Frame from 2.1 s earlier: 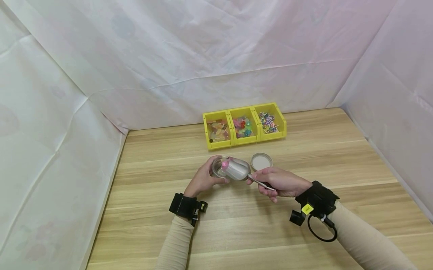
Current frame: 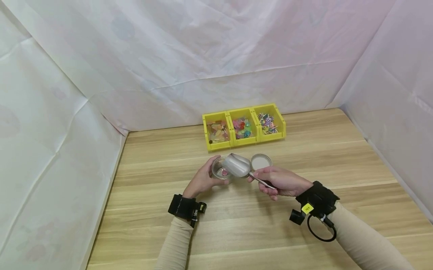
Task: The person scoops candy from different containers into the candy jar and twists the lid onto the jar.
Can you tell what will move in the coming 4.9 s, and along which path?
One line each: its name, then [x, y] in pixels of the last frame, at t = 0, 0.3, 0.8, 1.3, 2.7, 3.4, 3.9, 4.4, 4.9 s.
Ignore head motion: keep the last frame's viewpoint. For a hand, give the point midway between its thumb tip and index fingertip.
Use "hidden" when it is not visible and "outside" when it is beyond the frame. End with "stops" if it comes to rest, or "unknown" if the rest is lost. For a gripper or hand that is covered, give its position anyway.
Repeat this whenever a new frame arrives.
metal scoop: [241, 167] [243, 165] [245, 163] [247, 160] [252, 148] [252, 145] [252, 145] [251, 144] [250, 142]
left hand: [224, 170] [222, 169] [214, 164] [210, 159] [207, 146] stops
right hand: [252, 180] [254, 178] [255, 175] [256, 172] [260, 161] [258, 156] [258, 155] [257, 155] [254, 152]

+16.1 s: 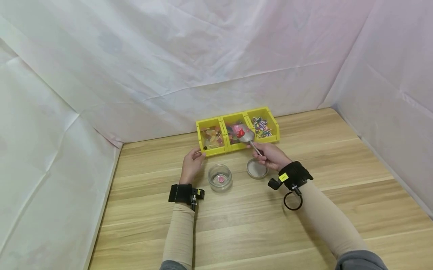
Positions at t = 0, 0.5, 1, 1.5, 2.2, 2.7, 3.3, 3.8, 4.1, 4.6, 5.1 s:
metal scoop: [248, 137] [247, 137] [248, 139] [247, 143] [247, 148] [247, 151] [246, 155] [243, 161] [243, 163] stops
bunch of pink and red candies: [239, 131] [238, 132] [238, 133] [237, 137] [236, 142] [236, 145] [234, 150] [230, 155] [230, 158] stops
left hand: [203, 151] [202, 152] [200, 154] [200, 157] [202, 159] [205, 161] [205, 166] [206, 171] [206, 173] [207, 174] [208, 177]
right hand: [252, 145] [252, 146] [252, 148] [252, 152] [253, 158] [255, 162] [253, 166] [252, 171] [252, 173] [253, 175] [254, 177]

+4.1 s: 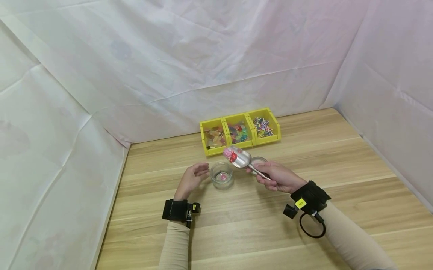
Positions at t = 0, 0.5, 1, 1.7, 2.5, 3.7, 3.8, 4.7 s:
metal scoop: [243, 160] [243, 162] [243, 163] [243, 165] [244, 166] stops
bunch of pink and red candies: [231, 155] [230, 157] [230, 158] [230, 161] [231, 163] [232, 166] stops
left hand: [209, 171] [209, 172] [210, 174] [214, 178] [219, 177] [222, 174] stops
right hand: [251, 170] [252, 172] [253, 173] [253, 175] [254, 176] stops

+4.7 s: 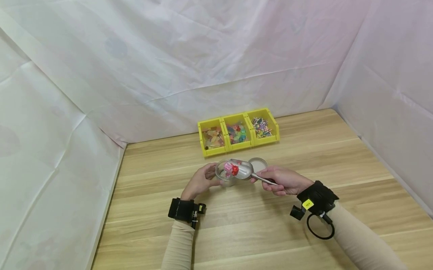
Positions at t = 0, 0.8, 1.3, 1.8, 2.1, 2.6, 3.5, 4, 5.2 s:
bunch of pink and red candies: [231, 169] [230, 170] [231, 170] [231, 169] [231, 169] [231, 170] [231, 170] [231, 170] [225, 174]

